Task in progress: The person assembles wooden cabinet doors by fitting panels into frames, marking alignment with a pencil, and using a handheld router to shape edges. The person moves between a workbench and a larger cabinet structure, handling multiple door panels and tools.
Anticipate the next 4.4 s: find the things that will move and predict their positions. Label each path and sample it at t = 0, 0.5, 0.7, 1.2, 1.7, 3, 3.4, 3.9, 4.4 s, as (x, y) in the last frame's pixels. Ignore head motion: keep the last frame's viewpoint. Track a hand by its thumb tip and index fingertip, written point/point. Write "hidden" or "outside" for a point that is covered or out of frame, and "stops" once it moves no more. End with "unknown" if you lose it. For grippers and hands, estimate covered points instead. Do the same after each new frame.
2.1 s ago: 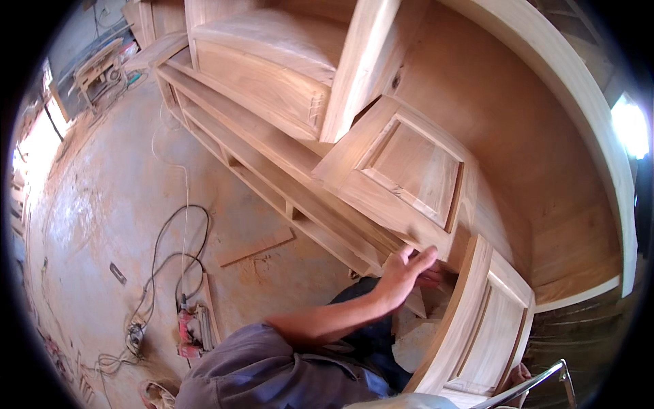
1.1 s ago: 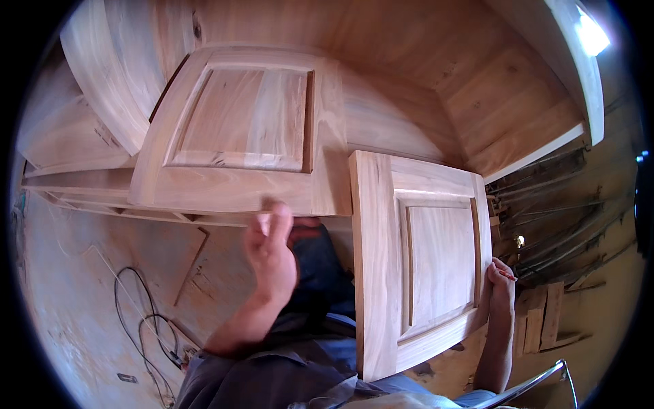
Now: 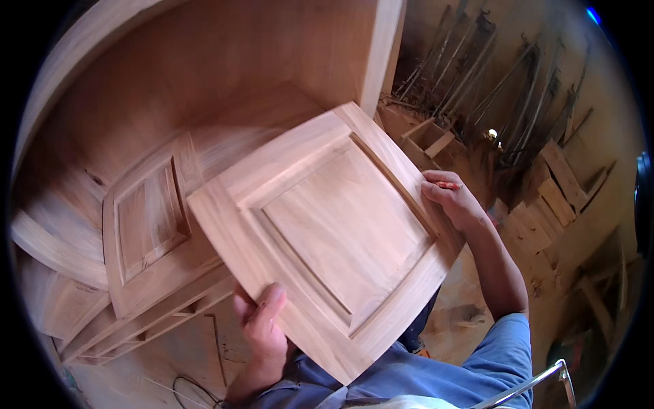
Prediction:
raised-panel wooden cabinet door: (332, 233) (206, 236) (186, 245) (162, 267) hidden hidden hidden hidden hidden
red pencil: (446, 185) (312, 125) (301, 120) (266, 107) (266, 107) hidden hidden hidden hidden
left hand: (272, 293)/(253, 263) (147, 331)/(131, 295) (150, 363)/(126, 339) (76, 323)/(74, 290) unknown
right hand: (420, 188)/(415, 188) (307, 131)/(297, 117) (309, 119)/(293, 103) (295, 206)/(294, 210) outside unknown

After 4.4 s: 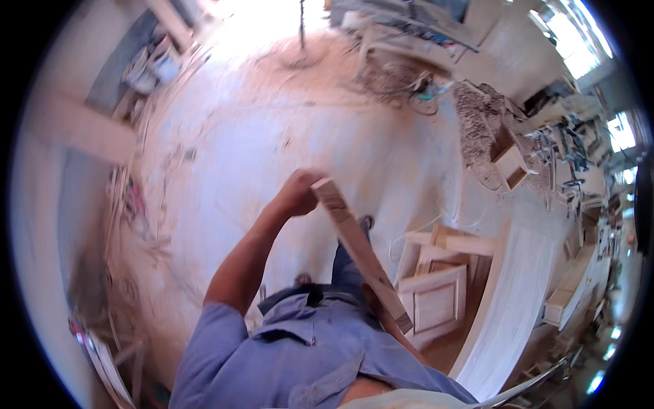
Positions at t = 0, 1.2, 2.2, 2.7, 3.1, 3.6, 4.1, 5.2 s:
raised-panel wooden cabinet door: (361, 254) (483, 61) (446, 6) (443, 8) (440, 8) (437, 5) outside outside
left hand: (321, 196)/(325, 188) (452, 85)/(448, 84) (469, 45)/(456, 41) (468, 31)/(456, 22) (464, 31)/(453, 20) (458, 23)/(448, 16) (442, 16)/(430, 8) (413, 7)/outside
right hand: (364, 286)/(370, 270) (514, 65)/(509, 65) (468, 9)/(461, 6) (471, 10)/outside (470, 9)/outside (465, 5)/outside outside outside

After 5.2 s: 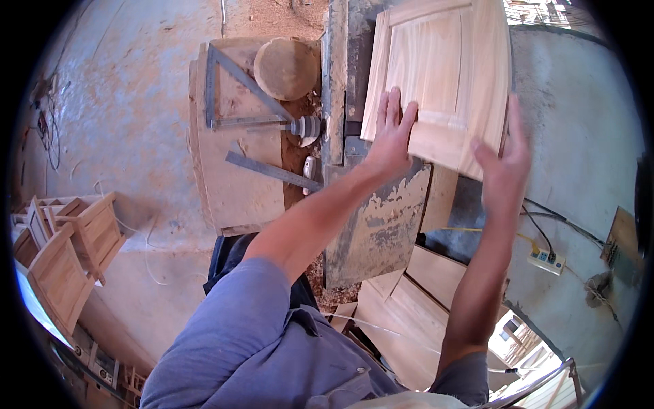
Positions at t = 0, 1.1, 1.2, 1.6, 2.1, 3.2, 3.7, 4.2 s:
raised-panel wooden cabinet door: (434, 72) (404, 217) (406, 213) (408, 205) (413, 188) (429, 59) (332, 135) (123, 259)
left hand: (403, 144)/(410, 103) (379, 269)/(378, 249) (381, 267)/(379, 246) (386, 261)/(382, 237) (387, 244)/(389, 220) (405, 135)/(414, 92) (146, 235)/(184, 156) (65, 320)/(63, 283)
right hand: (481, 140)/(510, 97) (408, 304)/(448, 277) (410, 302)/(450, 273) (415, 294)/(456, 263) (426, 276)/(469, 241) (476, 114)/(504, 76) (422, 248)/(432, 199) (248, 257)/(236, 251)

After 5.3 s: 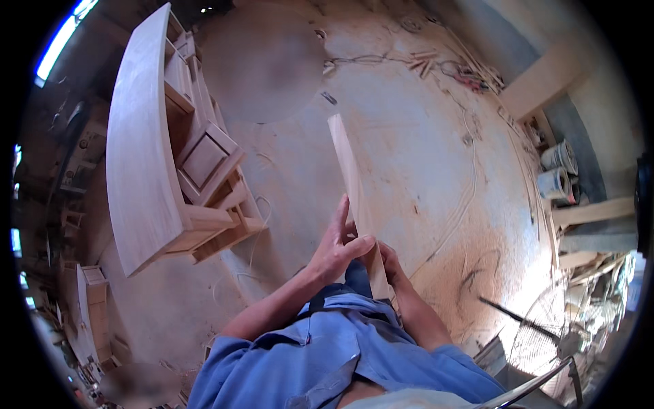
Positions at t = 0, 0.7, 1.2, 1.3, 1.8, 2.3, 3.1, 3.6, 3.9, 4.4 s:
raised-panel wooden cabinet door: (358, 204) (345, 81) (296, 42) (276, 26) (228, 14) (212, 17) (229, 22) (232, 25) stops
raised-panel wooden cabinet door: hidden (179, 37) (179, 37) (179, 37) (179, 37) (179, 37) (179, 37) (209, 34) (208, 34) (206, 38)
left hand: (371, 238)/(346, 191) (302, 96)/(314, 104) (268, 63)/(277, 72) (249, 48)/(261, 56) (219, 31)/(228, 36) (211, 27)/(216, 30) (230, 30)/(235, 30) (220, 45)/(219, 51) stops
right hand: (379, 239)/(362, 238) (402, 97)/(402, 103) (353, 33)/(347, 40) (317, 17)/(314, 22) (248, 10)/(251, 8) (231, 8)/(233, 6) (247, 12)/(244, 18) stops

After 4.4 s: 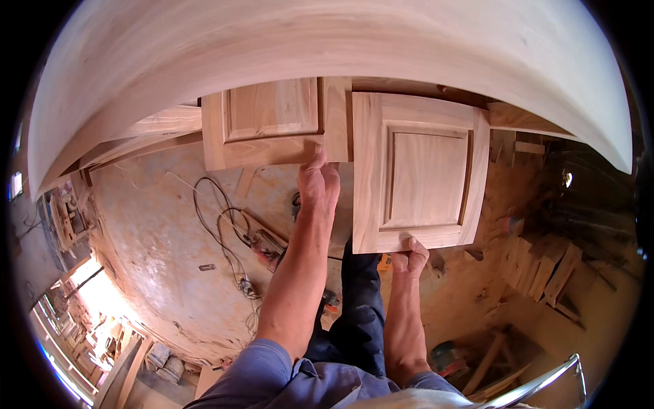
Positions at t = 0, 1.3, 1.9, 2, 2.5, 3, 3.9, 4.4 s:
raised-panel wooden cabinet door: (421, 174) (418, 173) (423, 170) (428, 173) (423, 176) (425, 176) (411, 190) (410, 160)
left hand: (319, 144)/(311, 135) (356, 177)/(355, 189) (363, 200)/(362, 208) (364, 204)/(362, 213) (354, 202)/(357, 204) (268, 151)/(262, 145) (351, 214)/(352, 222) (344, 200)/(340, 195)
right hand: (410, 241)/(415, 221) (449, 239)/(444, 230) (472, 203)/(465, 211) (474, 203)/(468, 213) (478, 205)/(472, 217) (489, 208)/(482, 225) (476, 222)/(465, 235) (477, 191)/(466, 207)

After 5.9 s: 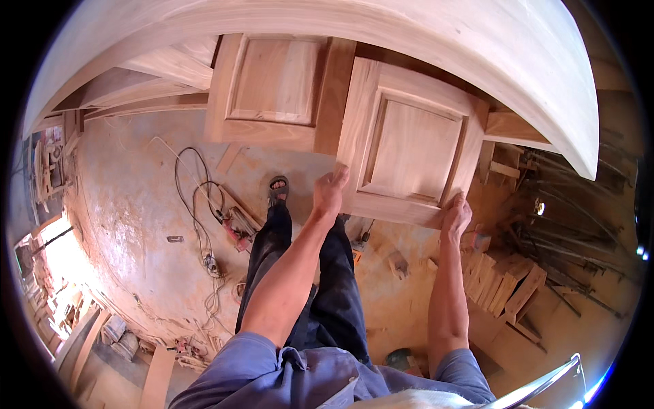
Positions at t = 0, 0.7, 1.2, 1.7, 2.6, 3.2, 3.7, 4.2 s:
raised-panel wooden cabinet door: (411, 145) (251, 231) (86, 230) (61, 212) (34, 198) (28, 157) hidden hidden
left hand: (344, 171)/(342, 184) (153, 309)/(174, 256) (53, 243)/(59, 229) (42, 225)/(46, 213) unknown
right hand: (461, 191)/(449, 204) (340, 268)/(332, 285) (131, 228)/(139, 247) (81, 197)/(86, 210) (49, 176)/(55, 179) (36, 135)/(40, 131) unknown

